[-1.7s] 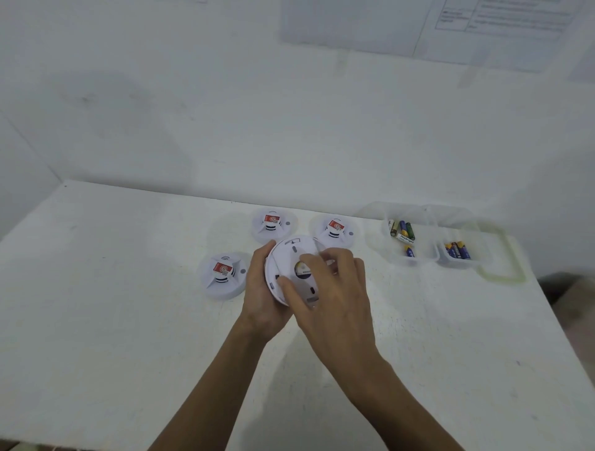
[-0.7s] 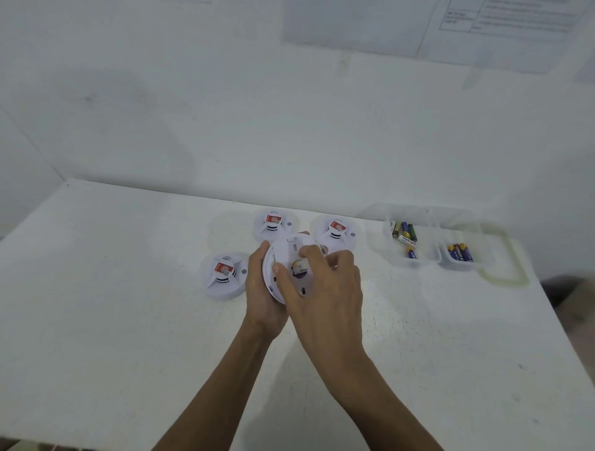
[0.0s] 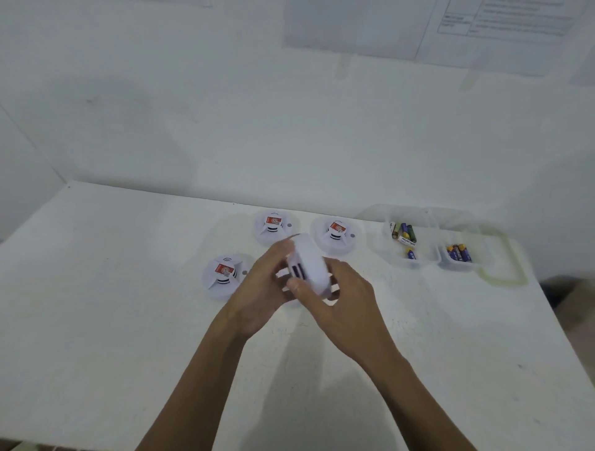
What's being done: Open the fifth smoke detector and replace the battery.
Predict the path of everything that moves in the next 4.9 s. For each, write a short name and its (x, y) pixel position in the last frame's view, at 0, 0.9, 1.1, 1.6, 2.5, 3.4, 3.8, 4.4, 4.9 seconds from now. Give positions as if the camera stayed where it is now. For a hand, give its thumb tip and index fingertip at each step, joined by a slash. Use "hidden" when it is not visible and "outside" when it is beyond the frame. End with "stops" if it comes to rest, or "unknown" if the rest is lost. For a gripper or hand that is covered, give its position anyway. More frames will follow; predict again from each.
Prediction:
white round smoke detector: (309, 267) (328, 265) (331, 267) (328, 266) (327, 261) (325, 264) (324, 264) (321, 263) (317, 261)
left hand: (292, 243)/(309, 241) (299, 271)/(301, 240) (301, 274)/(304, 241) (299, 273)/(302, 241) (299, 267)/(303, 238) (296, 269)/(299, 239) (295, 270)/(299, 240) (294, 268)/(297, 240) (289, 265)/(294, 237)
right hand: (292, 279)/(310, 260) (351, 261)/(348, 240) (354, 262)/(351, 241) (352, 263)/(349, 240) (348, 263)/(343, 243) (344, 267)/(342, 243) (343, 269)/(343, 244) (340, 267)/(340, 244) (336, 265)/(337, 242)

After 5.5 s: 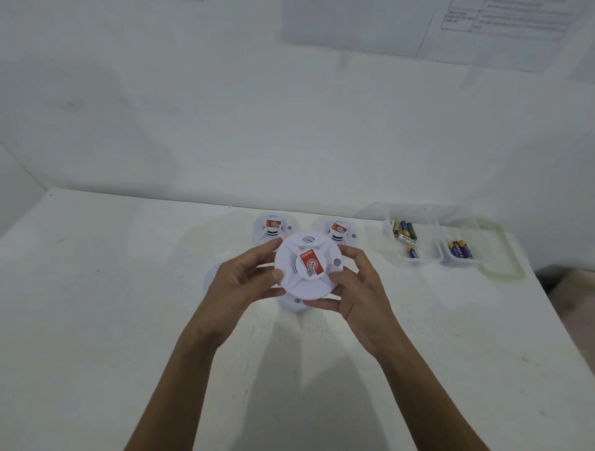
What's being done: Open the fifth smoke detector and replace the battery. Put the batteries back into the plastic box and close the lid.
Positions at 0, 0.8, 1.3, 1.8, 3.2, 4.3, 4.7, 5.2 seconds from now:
white round smoke detector: (309, 265) (209, 227) (205, 232) stops
clear plastic box of mixed batteries: (411, 234) (411, 234) (411, 234) (411, 234) (414, 236) (412, 277) (384, 324) (359, 351)
clear lid with green rim: (496, 249) (496, 249) (496, 249) (496, 249) (486, 249) (532, 236) (430, 254) (350, 329)
left hand: (281, 270)/(285, 242) (179, 228)/(180, 220) (180, 233)/(185, 230) (187, 233)/(193, 224) (406, 246)/(389, 234) (383, 281)/(382, 275) (354, 310)/(362, 309) (306, 327)/(316, 323)
right hand: (327, 268)/(330, 249) (216, 225)/(221, 220) (220, 232)/(218, 230) (232, 225)/(231, 220) (523, 273)/(530, 266) (568, 266)/(567, 262) (489, 301)/(487, 290) (430, 370)/(412, 354)

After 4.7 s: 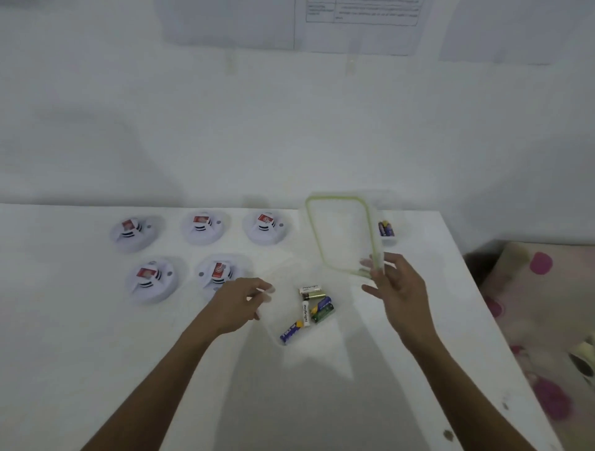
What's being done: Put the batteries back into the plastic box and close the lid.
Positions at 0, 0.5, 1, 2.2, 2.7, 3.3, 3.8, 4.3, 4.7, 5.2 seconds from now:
clear plastic box of mixed batteries: (296, 303) (264, 330) (266, 334) (264, 334) (266, 331) (278, 325) (274, 331) (276, 331) (282, 322) (321, 249)
clear lid with green rim: (342, 234) (258, 318) (259, 328) (257, 334) (259, 329) (272, 321) (268, 327) (270, 328) (277, 318) (320, 241)
left hand: (263, 292)/(273, 291) (218, 313)/(231, 308) (216, 310)/(225, 306) (216, 320)/(219, 312) (224, 322)/(224, 310) (245, 326)/(235, 292) (245, 316)/(244, 309) (244, 316)/(245, 309) (255, 309)/(253, 296) (305, 255)/(299, 236)
right hand: (374, 269)/(371, 259) (314, 338)/(305, 325) (314, 354)/(301, 337) (303, 331)/(307, 316) (306, 323)/(310, 295) (300, 308)/(309, 297) (300, 319)/(300, 323) (302, 320)/(298, 323) (310, 311)/(313, 302) (345, 249)/(345, 243)

